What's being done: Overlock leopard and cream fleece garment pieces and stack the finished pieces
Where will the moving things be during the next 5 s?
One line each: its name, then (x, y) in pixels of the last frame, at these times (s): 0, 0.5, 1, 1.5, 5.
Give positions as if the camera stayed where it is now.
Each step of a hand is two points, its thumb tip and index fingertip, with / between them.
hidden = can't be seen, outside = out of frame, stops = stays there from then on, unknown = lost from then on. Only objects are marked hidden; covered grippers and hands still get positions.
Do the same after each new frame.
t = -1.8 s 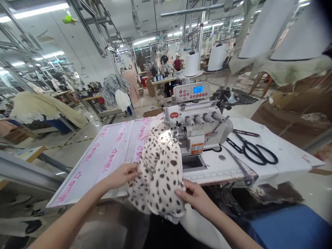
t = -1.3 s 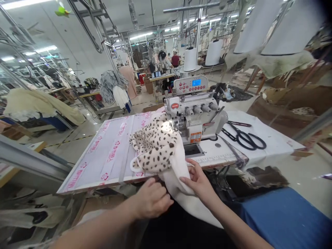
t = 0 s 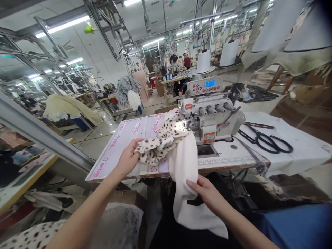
leopard and cream fleece garment piece: (171, 147) (176, 155) (179, 159) (181, 156) (176, 151)
left hand: (138, 153)/(145, 145) (177, 189)/(182, 189) (188, 198)/(194, 198) (192, 201)/(199, 201) unknown
right hand: (188, 180)/(183, 178) (190, 199)/(187, 193) (196, 208)/(195, 210) (198, 201)/(199, 209) (215, 174)/(207, 179)

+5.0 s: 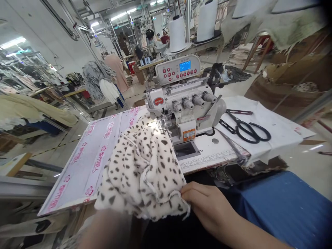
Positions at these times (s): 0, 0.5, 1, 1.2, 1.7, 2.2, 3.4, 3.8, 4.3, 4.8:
leopard and cream fleece garment piece: (144, 169) (141, 157) (148, 158) (151, 154) (155, 149) (155, 150) (153, 145) (152, 147) (149, 146) (148, 143)
right hand: (193, 196)/(183, 207) (183, 175)/(175, 181) (179, 173)/(170, 178) (179, 174)/(170, 179) (177, 177)/(169, 181) (179, 176)/(171, 177) (176, 159)/(169, 163) (176, 153)/(168, 156) (172, 140)/(166, 142) (168, 159)/(166, 152)

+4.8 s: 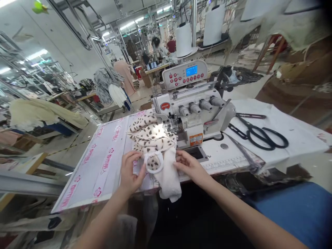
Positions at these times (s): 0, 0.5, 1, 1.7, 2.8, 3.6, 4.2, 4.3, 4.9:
leopard and cream fleece garment piece: (155, 147) (154, 149) (156, 153) (154, 157) (158, 149) (159, 144) (159, 151) (160, 151) (160, 148)
left hand: (143, 161)/(141, 153) (138, 172)/(141, 173) (160, 195)/(160, 201) (169, 151)/(172, 143) (172, 176)/(178, 162) (166, 165)/(178, 155) (168, 148)/(175, 142) (166, 148)/(172, 140) (166, 153)/(171, 146)
right hand: (175, 163)/(172, 157) (170, 176)/(170, 175) (177, 176)/(174, 178) (175, 183)/(182, 188) (173, 162)/(177, 170) (177, 171)/(176, 175) (175, 161)/(174, 164) (174, 162)/(174, 163) (173, 164)/(172, 163)

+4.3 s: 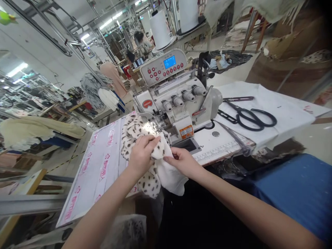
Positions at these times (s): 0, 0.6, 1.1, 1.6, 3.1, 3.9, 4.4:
leopard and cream fleece garment piece: (149, 151) (149, 148) (148, 148) (149, 151) (143, 154) (153, 164) (152, 157)
left hand: (155, 147)/(159, 138) (155, 152)/(160, 144) (154, 153)/(162, 148) (151, 145)/(160, 141) (136, 187)/(140, 181) (155, 148)/(157, 140) (149, 134)/(154, 134)
right hand: (165, 159)/(166, 160) (165, 161)/(164, 161) (166, 161)/(166, 163) (165, 154)/(172, 158) (168, 162)/(165, 164) (167, 166)/(174, 174) (164, 152)/(176, 158)

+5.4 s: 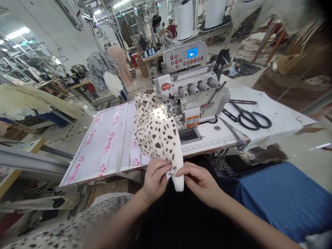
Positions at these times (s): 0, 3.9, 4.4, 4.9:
leopard and cream fleece garment piece: (158, 135) (145, 113) (142, 110) (143, 110)
right hand: (184, 176)/(176, 178) (175, 128)/(171, 125) (176, 126)/(171, 124) (177, 130)/(171, 123)

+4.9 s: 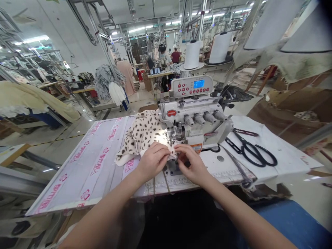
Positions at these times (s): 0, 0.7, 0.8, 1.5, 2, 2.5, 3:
leopard and cream fleece garment piece: (145, 134) (145, 133) (144, 133) (140, 128) (136, 136) (71, 189) (97, 194)
left hand: (168, 155)/(173, 155) (163, 156)/(170, 153) (164, 153)/(170, 151) (159, 131)/(164, 133) (142, 134)/(143, 135) unknown
right hand: (180, 161)/(174, 152) (180, 158)/(173, 157) (181, 155)/(173, 155) (187, 167)/(184, 160) (189, 171)/(183, 164) (126, 178)/(119, 166) (136, 188)/(129, 178)

